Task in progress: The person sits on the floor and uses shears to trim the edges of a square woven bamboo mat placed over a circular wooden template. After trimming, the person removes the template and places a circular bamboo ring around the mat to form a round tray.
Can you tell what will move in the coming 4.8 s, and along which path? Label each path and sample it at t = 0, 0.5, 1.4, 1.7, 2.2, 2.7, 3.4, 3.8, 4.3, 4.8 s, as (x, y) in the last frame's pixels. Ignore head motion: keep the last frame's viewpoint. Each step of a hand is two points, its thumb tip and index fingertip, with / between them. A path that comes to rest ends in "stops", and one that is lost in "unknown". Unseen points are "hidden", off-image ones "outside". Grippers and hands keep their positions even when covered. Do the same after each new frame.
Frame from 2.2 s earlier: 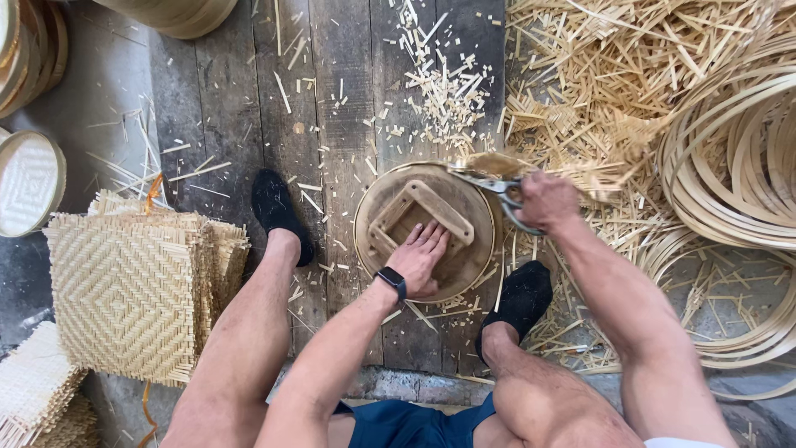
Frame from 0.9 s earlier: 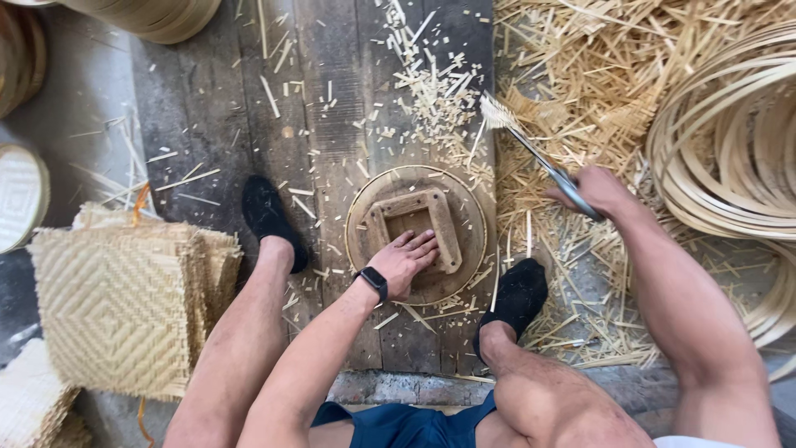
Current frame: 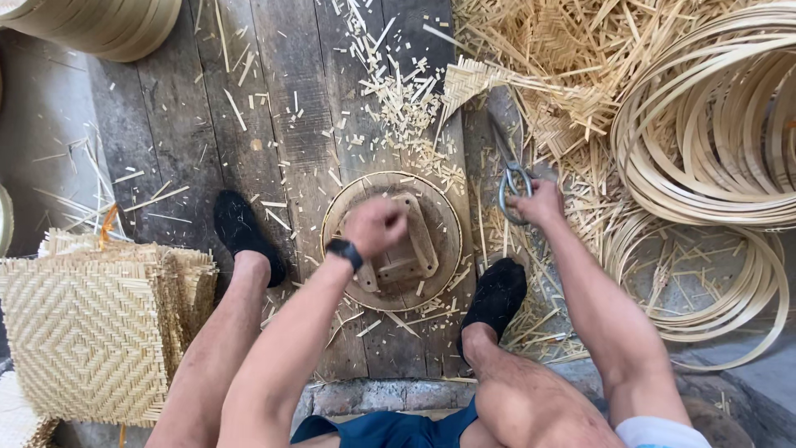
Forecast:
metal shears: (511, 171) (532, 173) stops
round wooden template: (392, 241) (395, 248) (398, 240) (397, 235) (409, 208) (403, 210) (445, 198) (474, 256) (483, 264) (423, 207)
round woven bamboo tray: (392, 241) (395, 247) (393, 242) (392, 238) (404, 217) (401, 224) (435, 214) (350, 186) (314, 51) outside
left hand: (400, 216)/(405, 215) (424, 186)/(416, 179) (341, 209)/(332, 205) (341, 249)/(343, 260) (397, 266)/(392, 267) (380, 254)/(375, 254) (392, 231)/(378, 191) (281, 201)/(299, 190) (334, 149)/(339, 134) (211, 273)/(160, 257)
right hand: (503, 198)/(518, 196) (456, 239)/(464, 237) (456, 248)/(465, 247) (453, 242)/(462, 242) (470, 229)/(474, 230) (467, 222)/(480, 212) (439, 186)/(433, 181) (496, 245)/(474, 231) (530, 242)/(500, 237) (488, 205)/(462, 194)

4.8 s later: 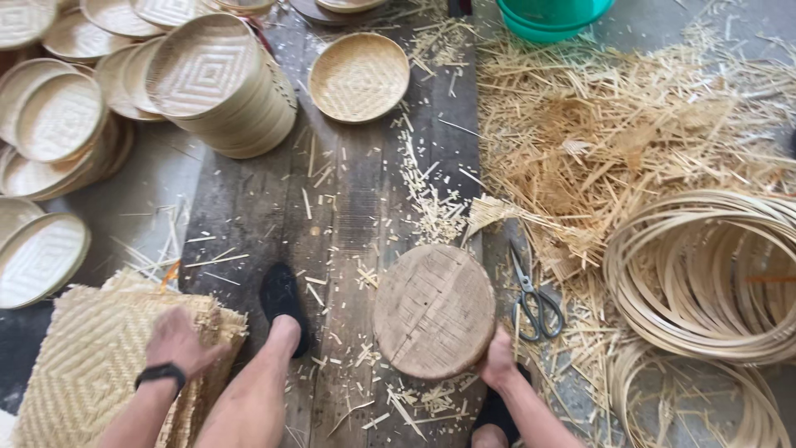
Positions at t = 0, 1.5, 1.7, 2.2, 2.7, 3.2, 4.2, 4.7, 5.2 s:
round wooden template: (434, 311) (421, 299) (413, 298) (413, 298) (413, 298) (413, 298) hidden hidden hidden
square woven bamboo mat: (106, 371) (106, 280) (302, 265) (424, 315) (418, 305) (443, 310) (422, 304) (422, 304) (417, 301)
bunch of bamboo rings: hidden hidden hidden hidden hidden hidden (697, 268) (703, 269) (652, 270)
left hand: (224, 345)/(183, 319) (180, 323)/(166, 307) (289, 300)/(292, 284) (356, 313)/(320, 302) (355, 318)/(344, 317) (437, 371)/(434, 371) (358, 320)/(348, 313) (354, 314)/(343, 306) (349, 313)/(340, 306)
right hand: (490, 316)/(467, 305) (474, 341)/(468, 348) (501, 314)/(485, 318) (475, 318)/(481, 317) (446, 329)/(464, 299) (427, 360)/(425, 326) (607, 307)/(627, 295) (604, 312)/(605, 309) (670, 373)/(653, 326)

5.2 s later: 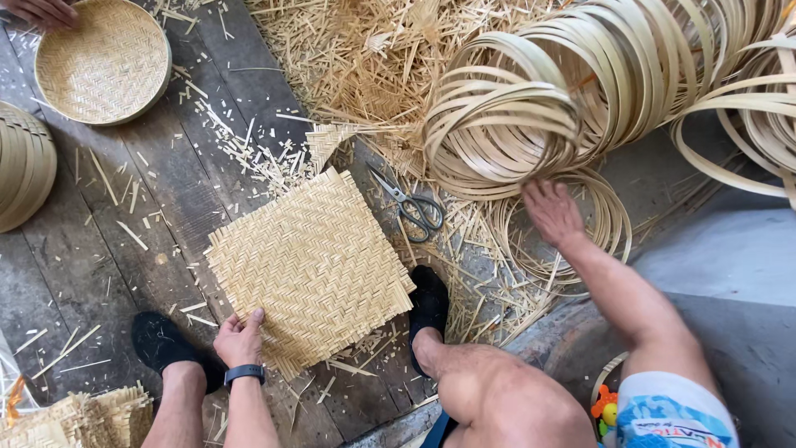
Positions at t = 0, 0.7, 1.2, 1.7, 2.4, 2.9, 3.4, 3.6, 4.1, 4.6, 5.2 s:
bunch of bamboo rings: (500, 137) (508, 160) (600, 204) (618, 227) (583, 230) stops
single bamboo ring: hidden hidden hidden hidden (629, 239) (659, 216) (679, 221) (640, 219) (532, 216) (308, 256) (268, 264)
left hand: (259, 312)/(247, 310) (258, 317)/(246, 314) (255, 311)/(242, 307) (248, 316)/(233, 314) (254, 307)/(239, 308) (257, 310)/(241, 310) (255, 304)/(230, 305) (259, 301)/(220, 307) (249, 270)/(207, 254) (174, 289)/(202, 298) (165, 304)/(184, 314)
right hand: (549, 216)/(524, 184) (532, 140)/(536, 136) (541, 301)/(536, 274) (546, 295)/(548, 274) (548, 253)/(574, 239) (600, 257)/(601, 250) (600, 265)/(610, 269) (595, 270)/(601, 272) (575, 302)/(578, 291) (374, 188)/(354, 168) (354, 236)/(337, 212)

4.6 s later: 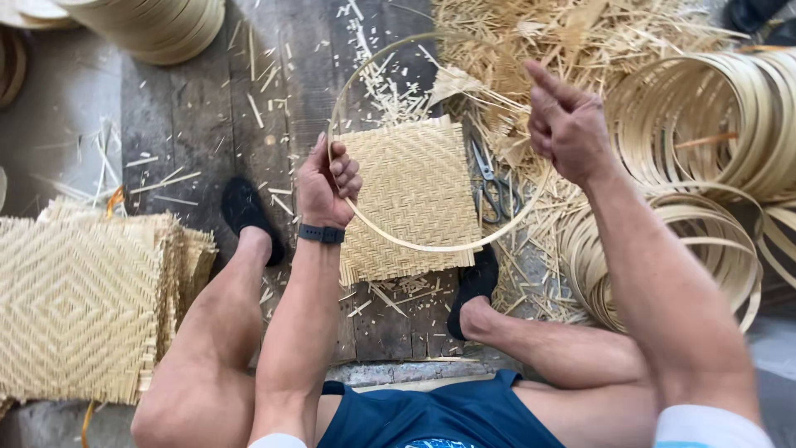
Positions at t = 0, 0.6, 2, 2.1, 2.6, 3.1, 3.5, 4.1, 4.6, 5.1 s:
square woven bamboo mat: (404, 199) (404, 199) (404, 199) (404, 199) (404, 199) (401, 184) (401, 187) (402, 189) (397, 207) (396, 218)
single bamboo ring: (442, 142) (391, 151) (397, 185) (397, 190) (396, 192) (405, 191) (404, 193) (402, 197) (398, 211) (396, 219)
left hand: (317, 136)/(337, 150) (289, 157)/(302, 170) (332, 203)/(323, 198) (333, 205)/(324, 201) (331, 206)/(323, 204) (379, 127)/(376, 122) (374, 131)/(372, 128) (374, 130)/(374, 123) (373, 141)/(369, 159) (375, 144)/(367, 161)
right hand: (532, 92)/(519, 70) (475, 147)/(467, 122) (457, 174)/(458, 166) (457, 175)/(459, 166) (455, 175)/(458, 167) (375, 255)/(370, 213) (380, 255)/(373, 218) (366, 228)/(367, 202) (393, 132)/(393, 133) (427, 143)/(433, 165)

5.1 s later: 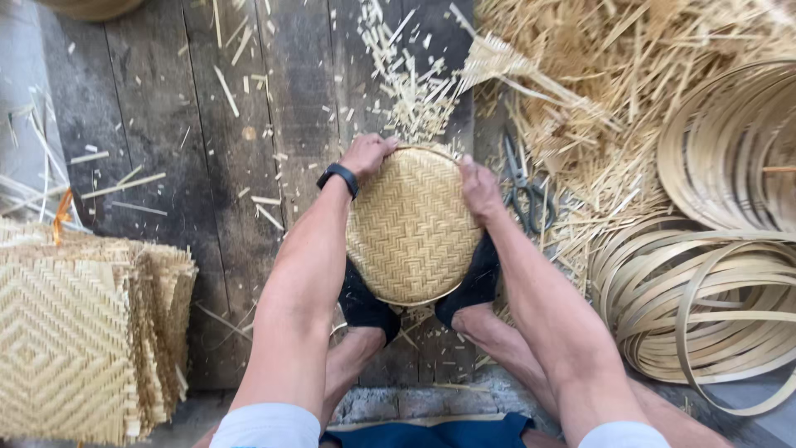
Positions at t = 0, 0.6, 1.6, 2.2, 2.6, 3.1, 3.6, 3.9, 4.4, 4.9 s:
metal shears: (521, 184) (521, 184) (521, 184) (521, 184) (521, 184) (521, 184) (521, 184) (519, 187) (505, 229) (488, 203)
round wooden template: hidden hidden hidden hidden (424, 227) (420, 239) (422, 245) (418, 245) (404, 240) (405, 238)
square woven bamboo mat: (413, 225) (408, 234) (417, 209) (406, 225) (424, 228) (420, 241) (419, 246) (417, 245) (403, 241) (403, 240)
single bamboo ring: (413, 225) (408, 233) (417, 210) (406, 226) (424, 226) (420, 238) (422, 244) (417, 244) (403, 239) (404, 237)
left hand: (398, 140)/(385, 156) (389, 142)/(378, 140) (322, 191)/(301, 188) (314, 207)/(329, 209) (307, 208)/(340, 204) (405, 253)/(361, 228) (411, 241)/(379, 212) (464, 243)/(410, 206) (448, 257)/(428, 213) (444, 264)/(431, 211)
right hand: (467, 155)/(468, 176) (417, 137)/(420, 135) (593, 252)/(607, 236) (500, 196)/(469, 207) (522, 199)/(494, 201) (428, 230)/(425, 186) (517, 208)/(515, 198) (514, 234)/(532, 216) (501, 251)/(526, 230) (494, 213)/(517, 205)

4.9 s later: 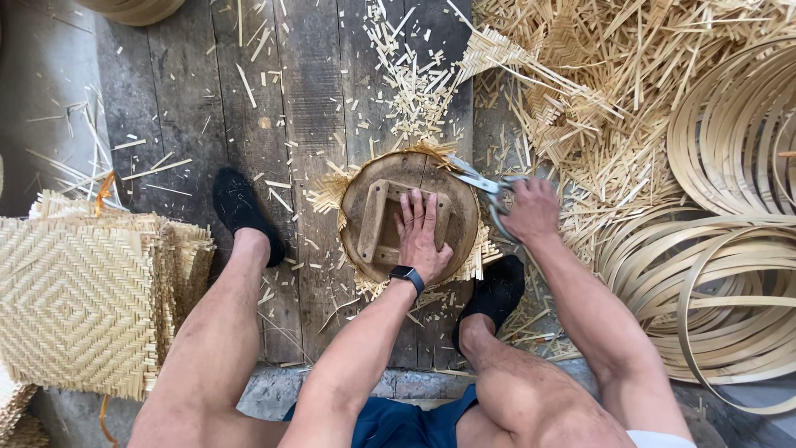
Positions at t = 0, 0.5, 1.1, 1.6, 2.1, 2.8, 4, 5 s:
metal shears: (490, 189) (475, 183) (484, 186) (488, 187) (495, 190) (468, 178) (474, 184) (455, 176)
round wooden template: (408, 219) (405, 219) (401, 221) (401, 222) (403, 223) (403, 226) (397, 223) (390, 225)
square woven bamboo mat: (407, 221) (405, 222) (399, 221) (399, 219) (403, 221) (401, 224) (396, 220) (390, 222)
single bamboo ring: (408, 219) (405, 219) (400, 221) (401, 222) (403, 223) (402, 226) (397, 223) (390, 225)
left hand: (447, 246)/(430, 191) (430, 257)/(440, 203) (410, 265)/(433, 217) (440, 251)/(412, 204) (424, 269)/(421, 215) (406, 279)/(427, 226) (433, 257)/(420, 201) (444, 228)/(396, 196)
right hand: (496, 198)/(518, 190) (487, 189)/(507, 180) (501, 192)/(518, 194) (508, 193)/(517, 192) (514, 195)/(524, 193) (486, 190)/(504, 173) (495, 187)/(503, 180) (478, 182)/(490, 174)

